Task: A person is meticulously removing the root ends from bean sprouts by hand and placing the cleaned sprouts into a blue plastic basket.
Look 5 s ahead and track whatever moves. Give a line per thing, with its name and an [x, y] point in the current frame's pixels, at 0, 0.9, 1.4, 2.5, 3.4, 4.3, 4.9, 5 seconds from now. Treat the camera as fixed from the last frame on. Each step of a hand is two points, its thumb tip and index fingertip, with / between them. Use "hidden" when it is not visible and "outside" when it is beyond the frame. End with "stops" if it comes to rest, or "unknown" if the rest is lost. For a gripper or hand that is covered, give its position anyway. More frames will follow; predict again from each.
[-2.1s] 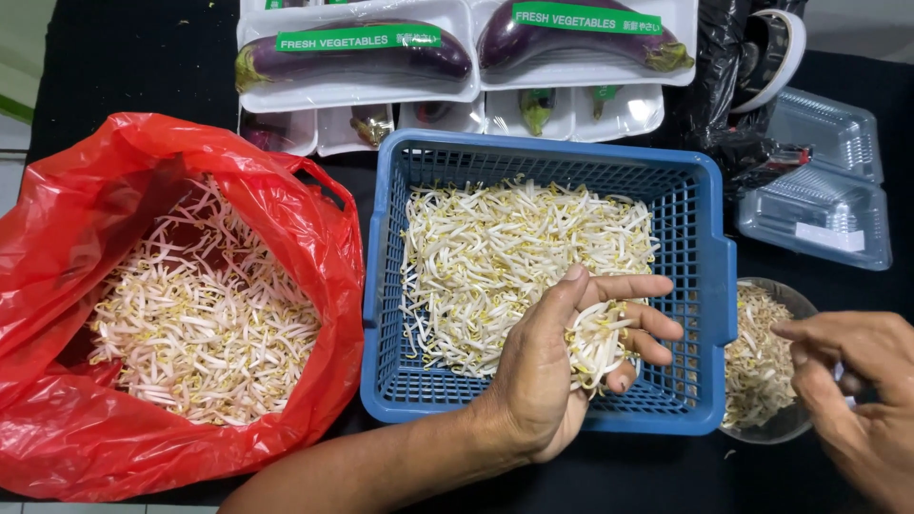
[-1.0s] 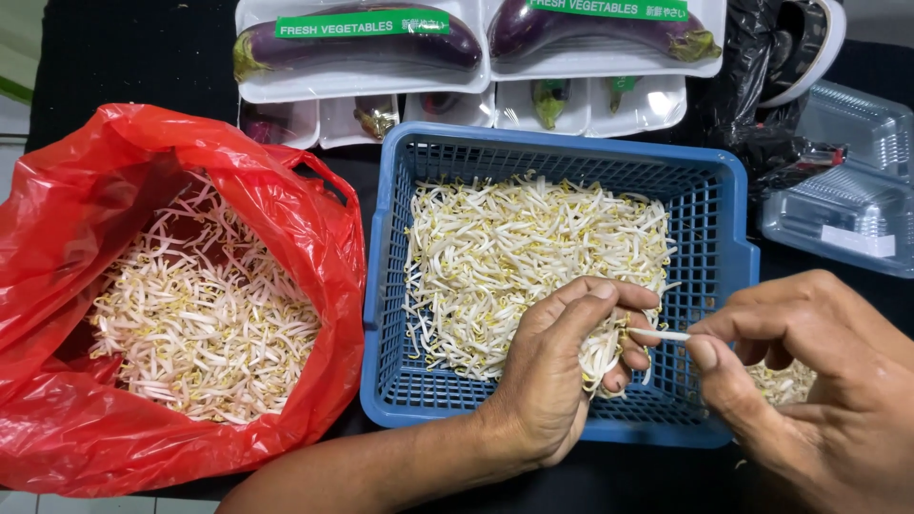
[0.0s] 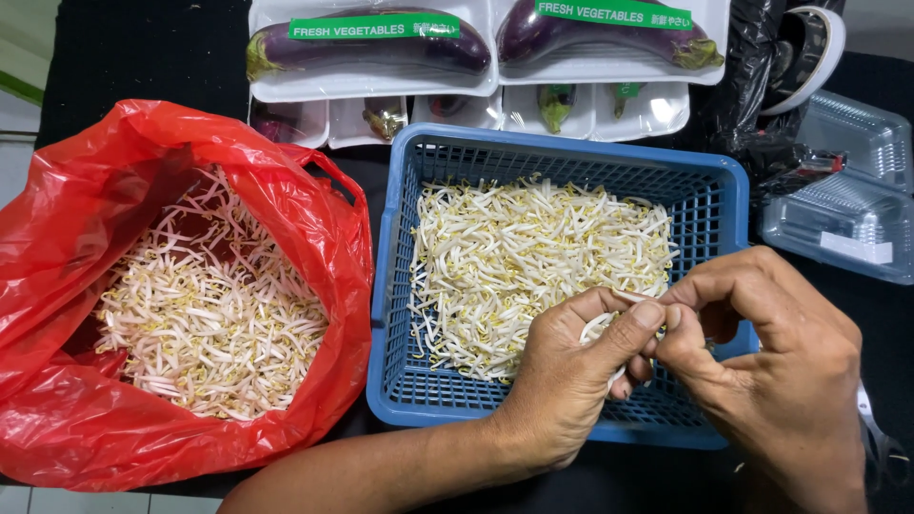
handful of bean sprouts: [598, 330] [608, 346] [609, 354] [602, 348] [623, 360] [617, 350] [621, 361] [616, 359]
left hand: [654, 311]/[655, 320] [619, 281]/[666, 302] [622, 297]/[671, 316] [621, 281]/[652, 305] [682, 324]/[694, 341] [670, 318]/[671, 317] [639, 286]/[669, 332] [626, 284]/[676, 331]
right hand: [667, 294]/[675, 315] [705, 402]/[681, 369] [683, 386]/[635, 352] [680, 340]/[682, 352] [729, 312]/[720, 250] [676, 300]/[684, 316] [679, 306]/[682, 334] [751, 333]/[745, 353]

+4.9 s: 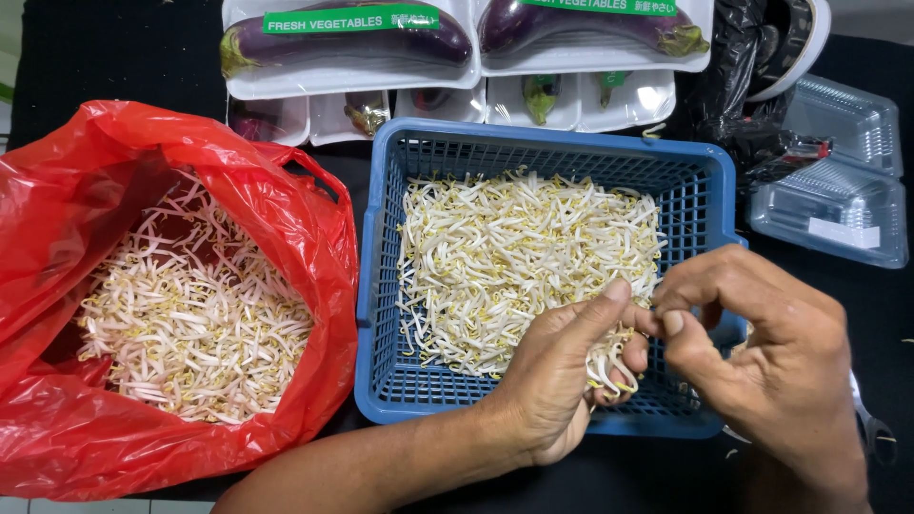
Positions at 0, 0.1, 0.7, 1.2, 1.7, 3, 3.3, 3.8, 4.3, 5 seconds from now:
handful of bean sprouts: [607, 358] [602, 356] [589, 350] [565, 370] [556, 417] [563, 334] [553, 316] [544, 311] [547, 317] [565, 332]
single bean sprout: [653, 131] hidden hidden hidden [604, 175] hidden hidden hidden hidden hidden
left hand: [623, 282]/[654, 328] [611, 281]/[662, 327] [600, 288]/[639, 316] [579, 321]/[607, 344] [566, 370]/[598, 407] [570, 273]/[608, 289] [553, 252]/[593, 262] [531, 251]/[579, 259] [544, 255]/[579, 266] [597, 286]/[625, 286]
right hand: [663, 303]/[666, 330] [735, 328]/[730, 347] [753, 257]/[744, 224] [650, 169]/[648, 146] [618, 195]/[623, 183] [670, 169]/[686, 121] [664, 316]/[664, 284] [581, 295]/[602, 270] [659, 291]/[676, 269] [646, 311]/[661, 290]

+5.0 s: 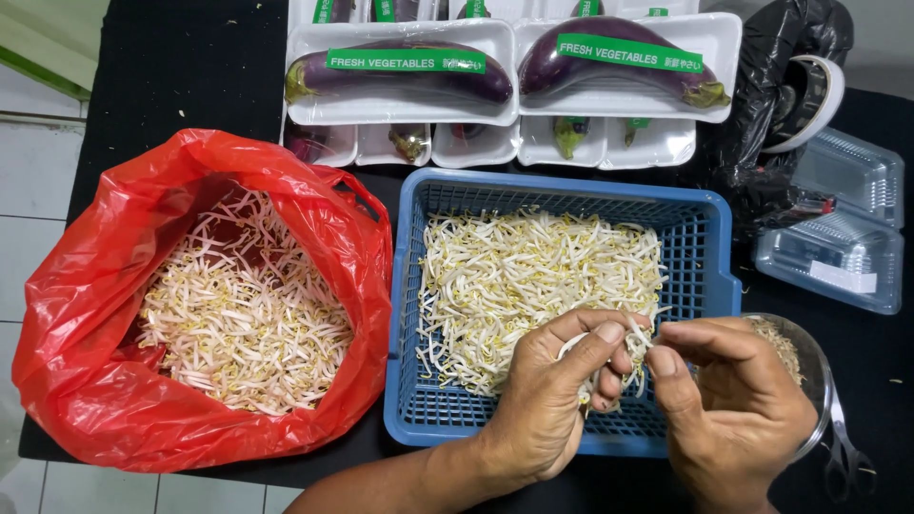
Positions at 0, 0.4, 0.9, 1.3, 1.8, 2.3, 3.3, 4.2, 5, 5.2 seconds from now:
handful of bean sprouts: [586, 363] [574, 360] [557, 350] [577, 370] [588, 377] [587, 371] [590, 415] [588, 397] [575, 377] [577, 376]
left hand: [618, 325]/[642, 325] [619, 347]/[622, 347] [598, 328]/[619, 336] [634, 360]/[646, 353] [651, 380]/[635, 371] [641, 363]/[637, 370] [619, 348]/[631, 362] [597, 336]/[643, 353] [607, 340]/[623, 354] [605, 340]/[617, 349]
right hand: [660, 350]/[674, 332] [620, 367]/[638, 320] [656, 336]/[663, 332] [679, 334]/[684, 333] [664, 334]/[667, 339] [654, 345]/[661, 347] [637, 349]/[631, 349] [626, 354]/[616, 339] [645, 334]/[642, 302] [620, 349]/[626, 334]

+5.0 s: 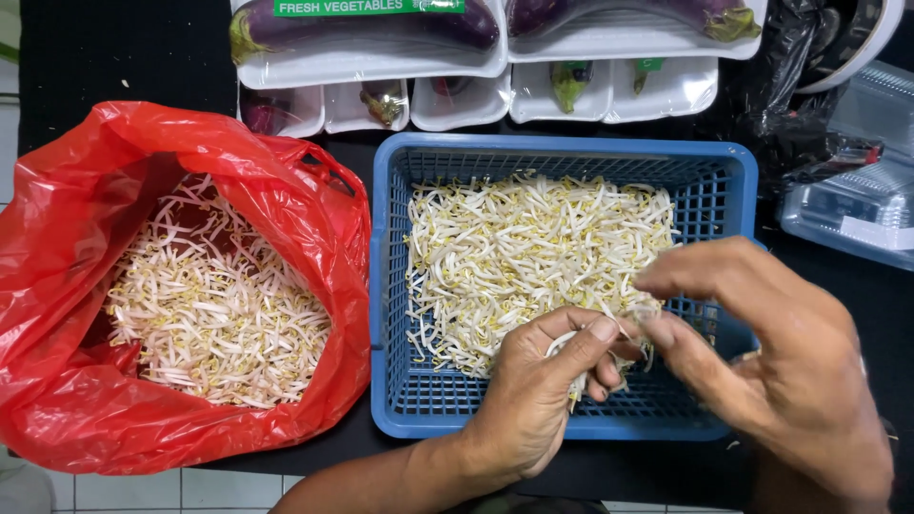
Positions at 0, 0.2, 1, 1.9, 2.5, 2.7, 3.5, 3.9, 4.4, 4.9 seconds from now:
handful of bean sprouts: [574, 364] [577, 362] [576, 370] [567, 355] [562, 354] [561, 353] [564, 365] [553, 349] [546, 345] [561, 348]
left hand: [610, 324]/[628, 337] [608, 323]/[621, 332] [598, 314]/[623, 326] [561, 288]/[617, 296] [558, 291]/[613, 297] [556, 291]/[610, 296] [564, 301]/[630, 300] [546, 291]/[605, 286] [537, 289]/[593, 287] [614, 341]/[618, 330]
right hand: [652, 323]/[650, 285] [623, 337]/[631, 319] [656, 317]/[654, 318] [613, 400]/[597, 383] [649, 381]/[649, 374] [681, 364]/[688, 367] [618, 360]/[609, 359] [596, 427]/[622, 368] [629, 374]/[628, 379] [637, 337]/[641, 337]

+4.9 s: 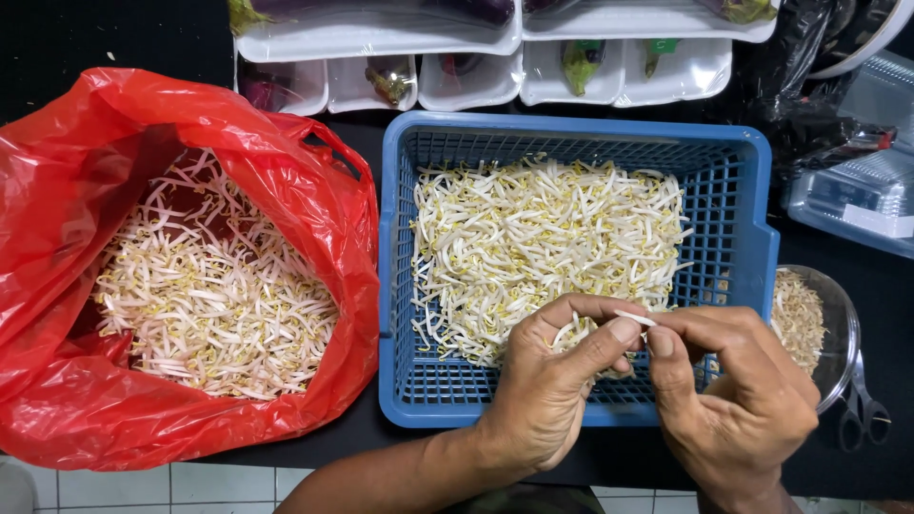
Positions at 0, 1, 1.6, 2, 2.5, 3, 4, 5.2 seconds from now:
handful of bean sprouts: [576, 336] [583, 347] [585, 349] [596, 367] [588, 356] [585, 349] [591, 356] [598, 369]
left hand: [630, 328]/[634, 316] [571, 278]/[643, 292] [576, 281]/[646, 285] [617, 319]/[648, 320] [619, 315]/[628, 319] [623, 318]/[624, 315] [585, 291]/[655, 296] [614, 312]/[653, 345]
right hand: [656, 323]/[658, 323] [807, 358]/[826, 326] [637, 371]/[639, 344] [670, 354]/[643, 315] [650, 319]/[650, 295] [626, 306]/[649, 308] [679, 343]/[683, 302] [660, 332]/[660, 321]

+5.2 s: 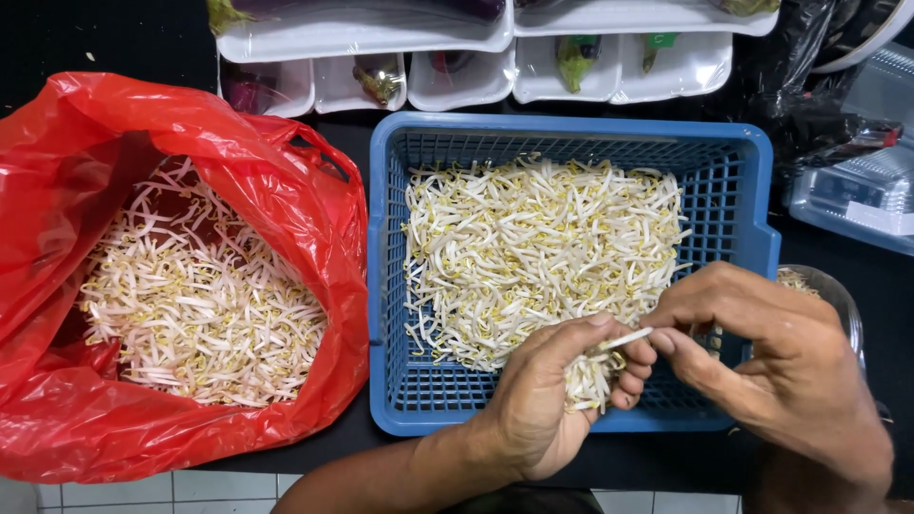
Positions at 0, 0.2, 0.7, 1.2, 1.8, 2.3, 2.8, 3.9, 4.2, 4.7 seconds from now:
handful of bean sprouts: [591, 376] [591, 376] [591, 377] [581, 358] [571, 351] [568, 358] [577, 353] [588, 355] [590, 358] [585, 363]
left hand: [607, 318]/[648, 351] [644, 347]/[655, 340] [637, 334]/[643, 352] [567, 291]/[643, 297] [565, 292]/[626, 282] [573, 311]/[620, 293] [622, 332]/[617, 320] [580, 296]/[649, 291] [585, 303]/[630, 293] [608, 314]/[640, 313]
right hand: [653, 340]/[654, 328] [660, 313]/[664, 326] [647, 324]/[651, 340] [787, 366]/[806, 329] [599, 379]/[606, 355] [624, 357]/[627, 353] [624, 309]/[630, 326] [752, 369]/[733, 349] [633, 347]/[606, 309] [667, 318]/[657, 319]

